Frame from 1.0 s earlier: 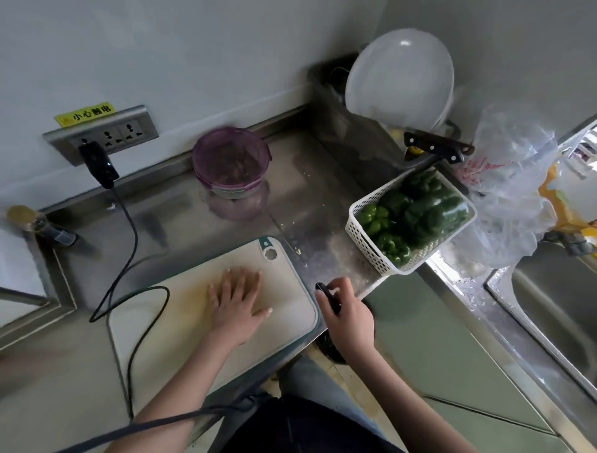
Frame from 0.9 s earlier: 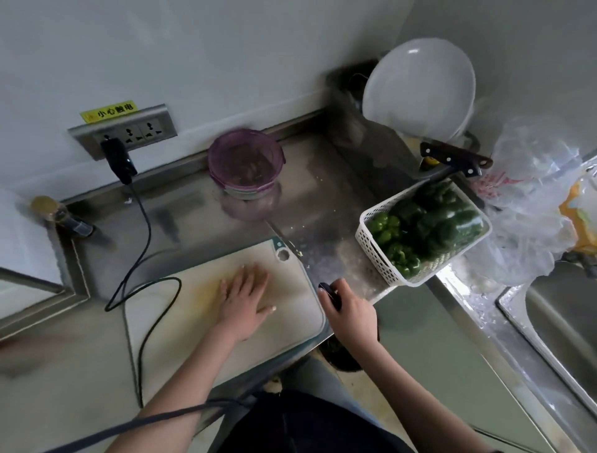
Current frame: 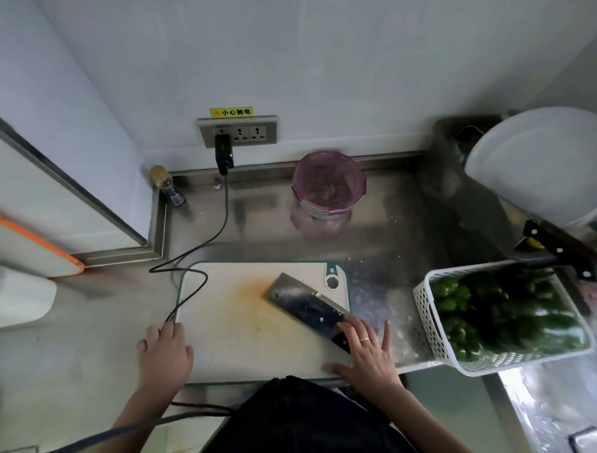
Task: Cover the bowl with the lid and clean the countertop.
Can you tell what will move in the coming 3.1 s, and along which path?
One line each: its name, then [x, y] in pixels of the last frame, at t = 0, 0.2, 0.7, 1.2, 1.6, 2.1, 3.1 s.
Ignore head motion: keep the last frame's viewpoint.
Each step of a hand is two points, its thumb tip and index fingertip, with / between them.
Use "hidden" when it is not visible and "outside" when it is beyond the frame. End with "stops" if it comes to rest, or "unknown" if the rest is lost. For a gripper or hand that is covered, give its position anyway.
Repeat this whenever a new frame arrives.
cleaver with black handle: [314, 309] [314, 308] [335, 298] [332, 295] [336, 298] [361, 278] [335, 300]
white cutting board with green rim: [264, 322] [263, 321] [285, 317] stops
left hand: [179, 350]/[171, 352] [182, 341]/[168, 340] [219, 335]/[188, 334] [276, 347]/[289, 319] [281, 344]/[280, 321] [272, 343]/[257, 327] [254, 374]/[237, 336]
right hand: [323, 383]/[338, 337] [327, 377]/[339, 329] [359, 328]/[368, 314] [347, 293]/[341, 270] [354, 324]/[364, 300] [369, 313]/[373, 303] [337, 344]/[350, 321]

